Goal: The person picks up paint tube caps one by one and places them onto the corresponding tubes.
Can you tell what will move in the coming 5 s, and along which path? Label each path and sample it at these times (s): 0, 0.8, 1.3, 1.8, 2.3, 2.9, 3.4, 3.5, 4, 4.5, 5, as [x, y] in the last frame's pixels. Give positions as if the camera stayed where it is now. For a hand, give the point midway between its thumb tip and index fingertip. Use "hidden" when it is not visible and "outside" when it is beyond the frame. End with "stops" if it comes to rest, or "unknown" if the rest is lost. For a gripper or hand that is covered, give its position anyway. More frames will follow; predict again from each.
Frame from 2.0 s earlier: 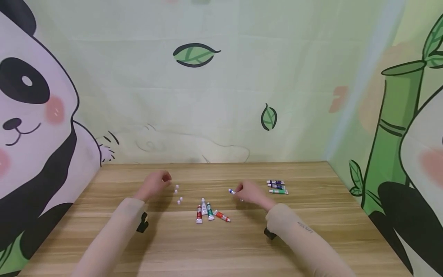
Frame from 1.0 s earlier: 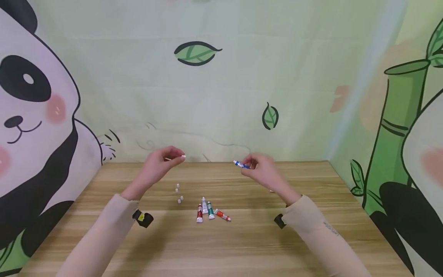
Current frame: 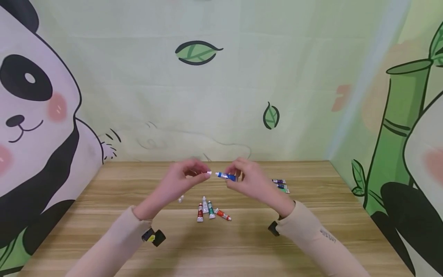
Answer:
blue paint tube: [227, 176] [225, 180] [224, 180] [223, 179] [224, 181] [224, 182] [223, 178] [223, 179] [222, 181] [226, 185] [228, 186]
small white cap: [209, 173] [212, 177] [213, 178] [214, 177] [213, 180] [215, 179] [214, 176] [213, 178] [213, 179] [214, 182] [216, 183]
left hand: [209, 171] [212, 176] [213, 176] [214, 175] [213, 177] [215, 177] [212, 177] [212, 178] [213, 179] [215, 181] [216, 182]

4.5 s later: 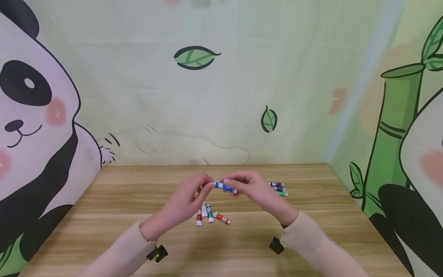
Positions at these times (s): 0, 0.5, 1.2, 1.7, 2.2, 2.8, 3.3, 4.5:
blue paint tube: [225, 188] [226, 188] [231, 180] [255, 176] [271, 173] [277, 183] [281, 192] [281, 198]
small white cap: [213, 185] [215, 186] [221, 180] [247, 177] [262, 172] [268, 184] [272, 192] [273, 198]
left hand: [214, 184] [214, 185] [221, 180] [244, 176] [256, 170] [261, 181] [266, 190] [265, 194]
right hand: [220, 178] [221, 180] [232, 179] [255, 174] [270, 171] [277, 178] [282, 187] [282, 195]

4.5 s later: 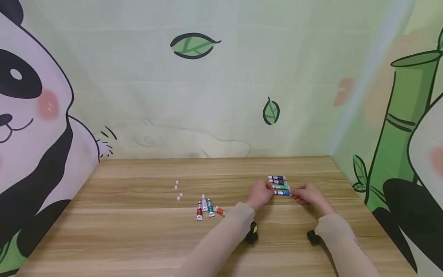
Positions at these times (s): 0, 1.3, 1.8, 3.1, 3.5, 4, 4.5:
left hand: [266, 188] [267, 187] [259, 183] [179, 170] [178, 177] [180, 179] [180, 180]
right hand: [283, 189] [283, 188] [283, 187] [240, 179] [231, 190] [220, 200] [216, 206]

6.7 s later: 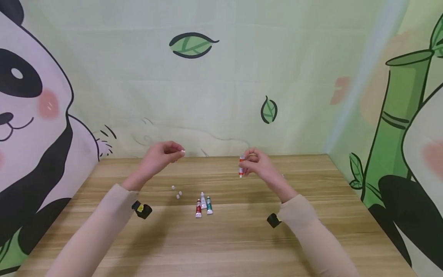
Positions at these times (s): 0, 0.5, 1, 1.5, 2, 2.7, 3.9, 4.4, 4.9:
orange paint tube: [242, 167] [248, 157] [243, 157] [239, 159] [234, 158] [231, 160] [232, 162] stops
small white cap: [183, 152] [183, 148] [195, 151] [204, 157] [212, 162] [215, 163] [217, 162] [216, 164] [220, 163]
left hand: [185, 151] [186, 148] [196, 152] [204, 157] [212, 162] [215, 164] [214, 159] [217, 162] [219, 162]
right hand: [237, 159] [246, 152] [244, 154] [241, 156] [237, 156] [232, 156] [231, 160] [230, 161] [234, 159]

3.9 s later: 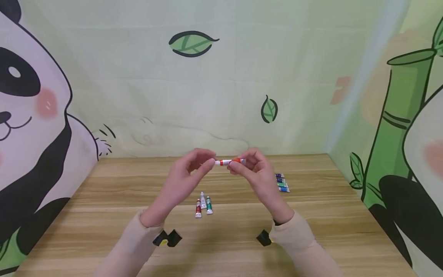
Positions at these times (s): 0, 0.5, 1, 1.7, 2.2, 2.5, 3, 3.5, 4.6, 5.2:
small white cap: [217, 162] [216, 164] [220, 163] [216, 163] [218, 164] [219, 165] [217, 167] [221, 169] [220, 171] [217, 167]
left hand: [214, 159] [217, 162] [219, 162] [214, 161] [218, 164] [218, 164] [216, 165] [219, 167] [219, 170] [216, 165]

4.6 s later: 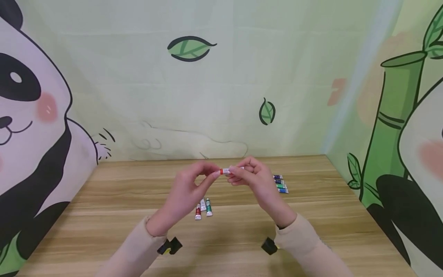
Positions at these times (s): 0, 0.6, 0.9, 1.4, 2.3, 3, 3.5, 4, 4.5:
orange paint tube: [231, 171] [229, 168] [234, 171] [253, 173] [280, 181] [282, 193] stops
small white cap: [219, 172] [216, 168] [221, 172] [242, 174] [270, 181] [274, 193] stops
left hand: [218, 171] [215, 167] [221, 169] [239, 171] [263, 178] [266, 188] stops
right hand: [229, 167] [233, 167] [237, 167] [254, 169] [279, 177] [282, 188] stops

